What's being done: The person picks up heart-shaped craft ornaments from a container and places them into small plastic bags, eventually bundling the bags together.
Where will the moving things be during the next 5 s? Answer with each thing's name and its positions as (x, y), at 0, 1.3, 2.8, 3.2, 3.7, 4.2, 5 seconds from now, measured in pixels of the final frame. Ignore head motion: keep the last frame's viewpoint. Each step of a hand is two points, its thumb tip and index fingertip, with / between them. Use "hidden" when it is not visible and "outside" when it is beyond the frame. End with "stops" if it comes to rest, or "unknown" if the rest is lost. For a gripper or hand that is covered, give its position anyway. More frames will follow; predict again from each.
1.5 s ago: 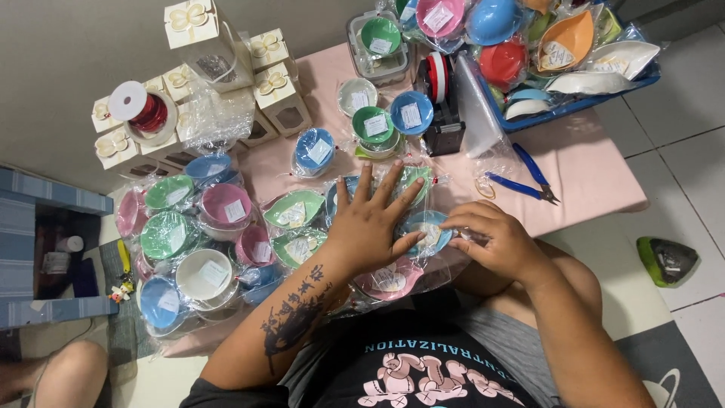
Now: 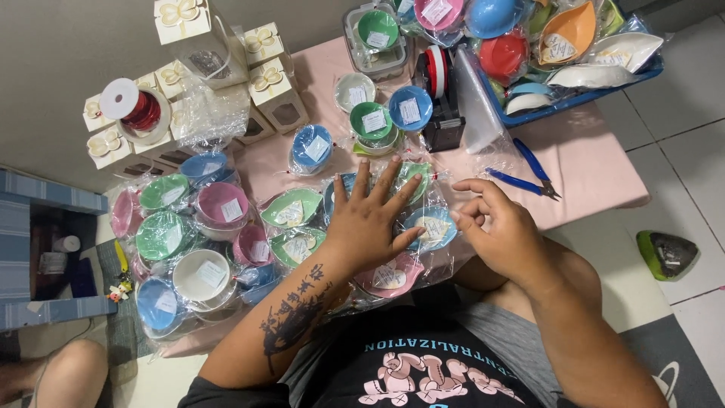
wrapped orange leaf-shaped dish: (565, 36) (565, 36) (565, 36) (567, 29) (578, 17) (567, 122) (489, 256)
left hand: (424, 228)/(418, 175) (412, 298)/(419, 251) (404, 288)/(418, 249) (410, 285)/(420, 247) stops
right hand: (458, 218)/(454, 189) (509, 234)/(492, 229) (493, 214)/(484, 176) (538, 80)/(556, 44) (559, 47)/(562, 54) (613, 158)/(599, 138) (520, 271)/(520, 255)

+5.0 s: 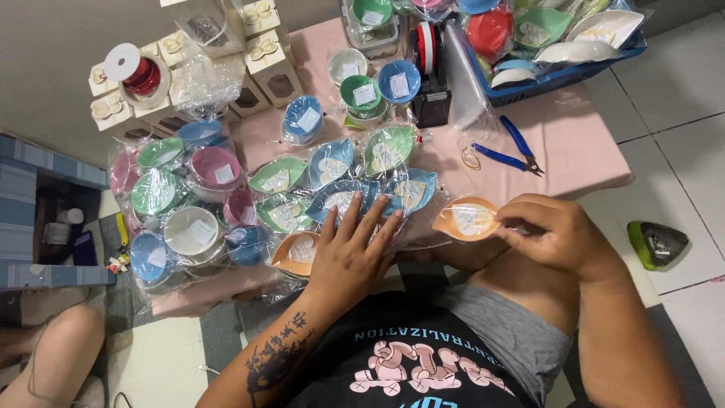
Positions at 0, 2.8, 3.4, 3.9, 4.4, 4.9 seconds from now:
wrapped orange leaf-shaped dish: (468, 219) (422, 220) stops
wrapped red leaf-shaped dish: (489, 29) (509, 27) (493, 82) (459, 150) (437, 149) (417, 170)
right hand: (498, 234)/(499, 219) (509, 45)/(520, 13) (507, 105)/(503, 83) (464, 168)/(459, 165) (444, 164)/(442, 163) (435, 180)/(430, 160)

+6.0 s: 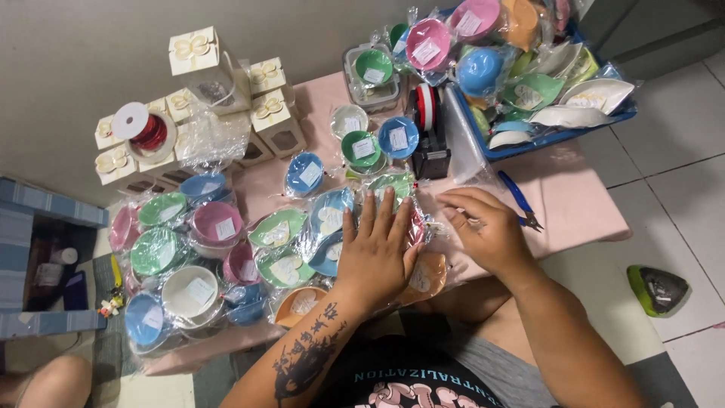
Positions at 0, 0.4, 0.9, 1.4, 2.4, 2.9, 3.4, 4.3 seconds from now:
wrapped green leaf-shaped dish: (532, 92) (531, 90) (549, 74) (531, 164) (439, 272) (431, 273) stops
left hand: (423, 245)/(406, 200) (420, 246)/(409, 199) (422, 245)/(411, 198) (421, 246)/(409, 201) (422, 302)/(413, 244) (421, 309)/(413, 244) (420, 304)/(418, 244) (421, 308)/(421, 243)
right hand: (446, 206)/(439, 197) (525, 114)/(525, 100) (557, 97)/(543, 99) (534, 199)/(546, 182) (463, 284)/(453, 260) (457, 274)/(446, 246) (441, 298)/(444, 263) (448, 252)/(446, 252)

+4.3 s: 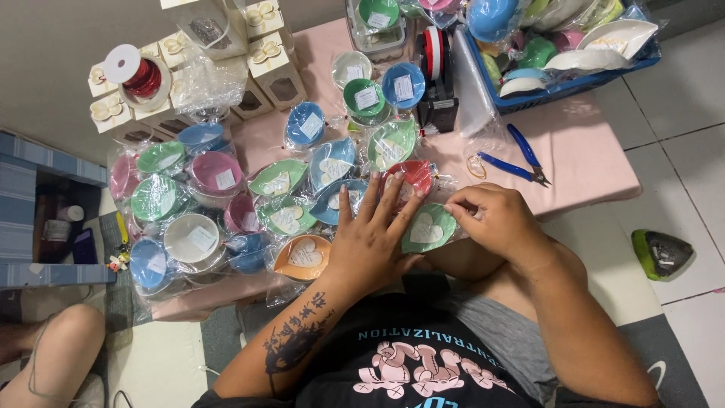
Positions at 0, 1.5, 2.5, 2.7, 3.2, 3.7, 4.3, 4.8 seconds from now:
wrapped white leaf-shaped dish: (588, 61) (595, 44) (477, 195) (487, 203) (482, 192) (475, 191) (463, 201) (460, 202)
left hand: (419, 259)/(422, 192) (429, 229)/(427, 171) (428, 227)/(422, 173) (432, 235)/(422, 174) (432, 240)/(422, 173) stops
right hand: (450, 203)/(448, 203) (633, 47)/(638, 32) (479, 201)/(480, 159) (498, 191)/(493, 172) (502, 191)/(525, 170) (501, 186)/(516, 173) (482, 192)/(492, 177) (483, 187)/(495, 176)

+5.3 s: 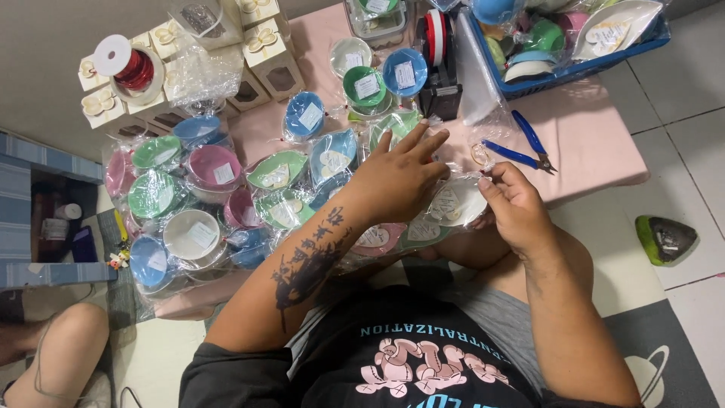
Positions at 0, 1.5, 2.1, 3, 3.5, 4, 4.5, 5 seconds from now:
wrapped white leaf-shaped dish: (458, 201) (421, 226) stops
left hand: (431, 187)/(446, 172) (439, 195)/(444, 191) (423, 205)/(420, 156) (426, 204)/(417, 156) (412, 186)/(394, 134) (413, 184)/(399, 136) (412, 187)/(395, 135) (413, 190)/(398, 139)
right hand: (483, 181)/(483, 180) (441, 217)/(443, 200) (443, 211)/(437, 203) (429, 177)/(422, 159) (424, 145)/(425, 115) (420, 140)/(405, 127) (406, 131)/(405, 129) (397, 118)/(401, 97)

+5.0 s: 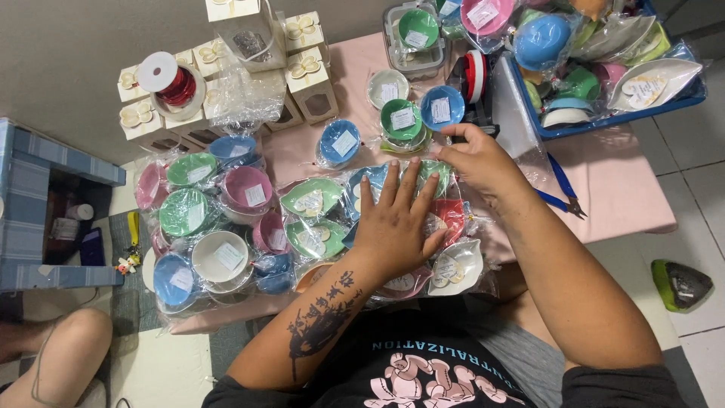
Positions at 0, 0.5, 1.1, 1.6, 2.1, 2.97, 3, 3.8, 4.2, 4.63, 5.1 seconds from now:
left hand: (448, 228)/(435, 175) (447, 228)/(435, 177) (447, 227)/(435, 177) (447, 227)/(436, 176) (446, 223)/(436, 175) (456, 256)/(449, 201) (455, 265)/(450, 207) (453, 266)/(454, 214) (453, 266)/(453, 213) (449, 292)/(454, 223) (433, 297)/(440, 226)
right hand: (437, 155)/(440, 134) (468, 153)/(448, 131) (460, 167)/(452, 158) (447, 160)/(444, 163) (470, 174)/(459, 158) (483, 250)/(487, 236) (484, 250)/(488, 237) (475, 256)/(476, 242) (481, 265)/(486, 264) (485, 265)/(488, 257) (482, 263)/(484, 255)

